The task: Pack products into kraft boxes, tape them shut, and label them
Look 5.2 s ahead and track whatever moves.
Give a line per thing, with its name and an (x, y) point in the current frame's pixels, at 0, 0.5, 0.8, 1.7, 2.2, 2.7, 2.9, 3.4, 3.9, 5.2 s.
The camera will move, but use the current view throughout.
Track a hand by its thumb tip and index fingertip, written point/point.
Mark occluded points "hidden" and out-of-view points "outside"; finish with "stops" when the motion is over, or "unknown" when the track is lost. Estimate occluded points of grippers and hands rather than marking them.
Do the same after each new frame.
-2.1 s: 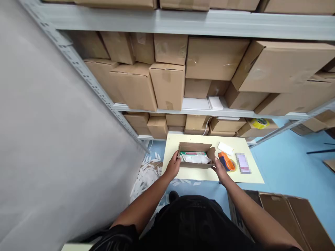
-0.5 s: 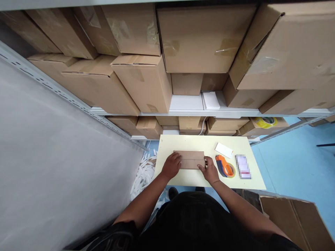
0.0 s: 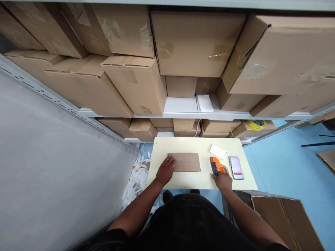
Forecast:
small kraft box: (184, 162) (184, 164) (183, 168) (179, 170) (179, 170) (179, 170) (179, 170) (184, 169) (185, 165) (187, 163)
orange and blue tape dispenser: (218, 167) (211, 160) (185, 162) (183, 162) (184, 162) (186, 163) (185, 163) (187, 163) (202, 161) hidden
left hand: (174, 165)/(177, 160) (176, 166)/(180, 163) (175, 166)/(178, 165) (174, 159)/(174, 161) (170, 161)/(169, 161) (167, 159)/(168, 159) (169, 159)/(170, 159) (181, 173)/(177, 154) stops
right hand: (215, 174)/(219, 175) (217, 160)/(217, 167) (187, 158)/(195, 164) (185, 158)/(195, 163) (185, 159)/(194, 164) (186, 159)/(195, 164) (185, 160)/(195, 163) (185, 159)/(194, 161) (201, 156)/(210, 162) unknown

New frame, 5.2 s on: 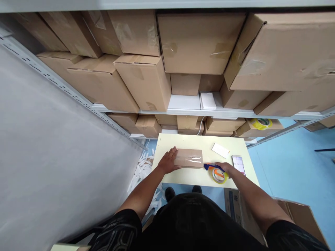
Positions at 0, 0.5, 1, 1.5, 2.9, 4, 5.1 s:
orange and blue tape dispenser: hidden (216, 164) (217, 165) (217, 165) (219, 179) (209, 183) (207, 186)
left hand: (181, 168)/(178, 150) (177, 170)/(172, 156) (176, 166)/(176, 161) (179, 160)/(179, 161) (216, 168)/(211, 168) (207, 161)/(207, 158) (173, 165)/(184, 156)

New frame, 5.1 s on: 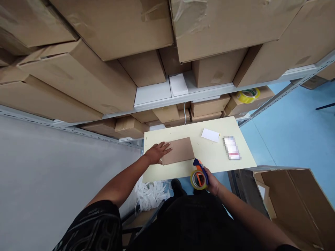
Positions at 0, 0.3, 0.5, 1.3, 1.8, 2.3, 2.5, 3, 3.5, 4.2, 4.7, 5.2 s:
small kraft box: (177, 151) (178, 148) (176, 145) (177, 144) (171, 148) (171, 148) (173, 149) (174, 149) (176, 149) (174, 145) (173, 142) (169, 145)
orange and blue tape dispenser: (199, 176) (200, 156) (195, 143) (189, 174) (193, 148) (194, 148) (196, 154) (200, 164) (191, 178) (190, 143) (193, 179) (193, 153)
left hand: (161, 163)/(172, 151) (173, 168)/(174, 152) (181, 163)/(176, 146) (184, 160)/(177, 146) (174, 158)/(172, 146) (174, 157)/(168, 143) (174, 160)/(169, 144) (175, 160)/(169, 145) (179, 159)/(171, 146) unknown
right hand: (203, 167)/(196, 173) (202, 149)/(197, 154) (197, 136)/(194, 142) (193, 168)/(185, 172) (194, 141)/(191, 147) (195, 141)/(192, 147) (198, 147)/(193, 153) (203, 156)/(198, 161) (196, 169)/(189, 173) (190, 136)/(189, 142) (196, 167)/(190, 172) (194, 146)/(190, 150)

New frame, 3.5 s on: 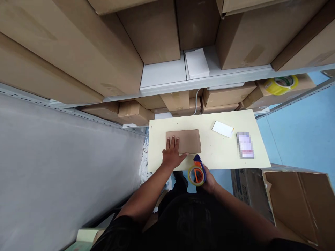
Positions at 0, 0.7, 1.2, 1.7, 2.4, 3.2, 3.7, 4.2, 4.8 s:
small kraft box: (183, 142) (182, 138) (181, 134) (177, 137) (174, 133) (175, 133) (176, 134) (178, 141) (182, 147)
orange and blue tape dispenser: (197, 172) (199, 136) (199, 173) (201, 147) (203, 157) (201, 154) (215, 144) stops
right hand: (202, 164)/(195, 167) (200, 128)/(198, 134) (203, 162)/(196, 166) (203, 139)/(198, 144) (204, 147)/(200, 152) (201, 154)/(205, 157) (204, 150)/(206, 142) (194, 152)/(193, 145) (195, 148)/(196, 147)

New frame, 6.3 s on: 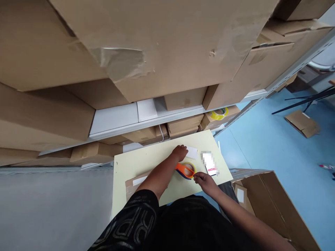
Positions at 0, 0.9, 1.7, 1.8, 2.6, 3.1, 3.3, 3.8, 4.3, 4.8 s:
white label sheet: (191, 152) (191, 152) (191, 152) (191, 152) (190, 151) (180, 152) (180, 152) (166, 158) (154, 157) (122, 194)
left hand: (184, 154)/(186, 155) (184, 154)/(185, 157) (185, 155)/(185, 157) (185, 155)/(185, 157) (186, 150)/(186, 152) (176, 150)/(176, 153) (174, 149)/(174, 151) (159, 158)/(158, 157) (147, 163)/(150, 163) (118, 203)/(121, 200)
right hand: (195, 177)/(192, 178) (196, 174)/(193, 176) (196, 154)/(197, 158) (196, 153)/(197, 157) (191, 157)/(188, 155) (188, 156)/(186, 146) (186, 156)/(184, 146) (186, 157)/(184, 146) (165, 165)/(164, 155) (124, 201)/(113, 192)

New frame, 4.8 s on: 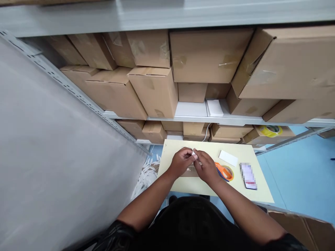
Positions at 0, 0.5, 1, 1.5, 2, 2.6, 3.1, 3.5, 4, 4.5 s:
white label sheet: (194, 154) (191, 160) (188, 159) (191, 160) (188, 169) (196, 164) stops
left hand: (197, 156)/(195, 157) (176, 157)/(175, 153) (195, 174)/(194, 171) (200, 175)/(197, 174) (196, 171)/(195, 167) (176, 159)/(178, 163) stops
right hand: (195, 159)/(192, 149) (203, 157)/(200, 152) (198, 170)/(195, 159) (200, 171)/(197, 161) (199, 170)/(194, 159) (205, 156)/(204, 153) (202, 155)/(201, 153) stops

